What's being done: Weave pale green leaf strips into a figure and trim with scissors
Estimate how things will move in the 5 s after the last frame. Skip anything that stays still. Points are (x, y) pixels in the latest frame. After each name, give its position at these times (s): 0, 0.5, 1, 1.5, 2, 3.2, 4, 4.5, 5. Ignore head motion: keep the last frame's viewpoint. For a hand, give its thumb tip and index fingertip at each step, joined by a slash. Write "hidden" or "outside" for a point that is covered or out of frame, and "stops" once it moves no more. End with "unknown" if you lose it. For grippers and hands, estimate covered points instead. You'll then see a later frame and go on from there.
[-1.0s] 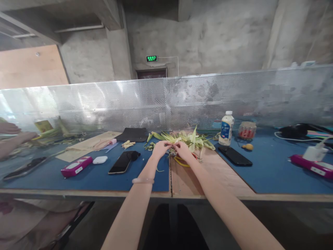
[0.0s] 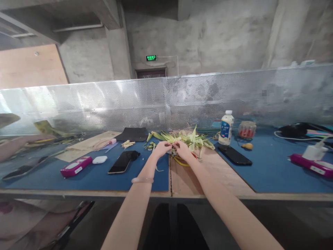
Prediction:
left hand: (173, 146)/(173, 145) (173, 147)/(173, 145) (174, 148)/(173, 146) (174, 150)/(173, 147) (172, 149)/(172, 146) (170, 144)/(169, 144) (169, 143)/(168, 143) (166, 142)/(165, 141) (167, 142)/(165, 141)

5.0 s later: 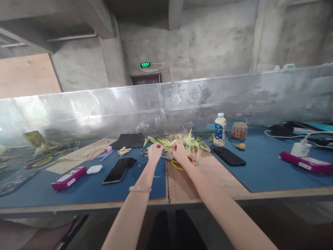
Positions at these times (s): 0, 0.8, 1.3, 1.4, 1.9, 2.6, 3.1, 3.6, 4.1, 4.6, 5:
left hand: (163, 147)/(161, 145) (166, 150)/(165, 148) (169, 152)/(169, 150) stops

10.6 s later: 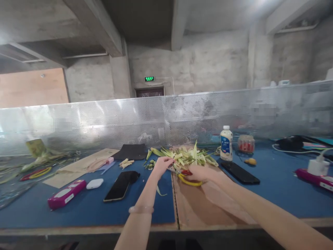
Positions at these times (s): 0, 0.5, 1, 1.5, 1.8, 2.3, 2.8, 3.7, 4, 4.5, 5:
pale green woven leaf figure: (174, 165) (173, 162) (178, 169) (180, 175) (181, 175) (178, 172) (175, 169) stops
scissors with red and yellow handles: (186, 176) (185, 169) (184, 161) (186, 163) (185, 164) (188, 163) (197, 170) stops
left hand: (174, 160)/(175, 160) (173, 159)/(175, 159) (179, 168)/(181, 169) (181, 171)/(184, 173) (182, 173)/(184, 174) (180, 170)/(181, 173) (175, 164)/(176, 165) (174, 163)/(175, 164) stops

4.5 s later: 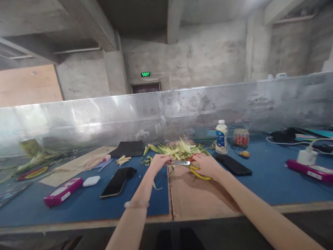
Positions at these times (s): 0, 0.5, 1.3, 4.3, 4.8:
scissors with red and yellow handles: (192, 165) (193, 165) (195, 168) (196, 171) (196, 171)
right hand: (193, 168)/(193, 161) (193, 167)/(192, 162) (193, 174)/(198, 172) (195, 176)/(198, 175) (195, 176)/(199, 176)

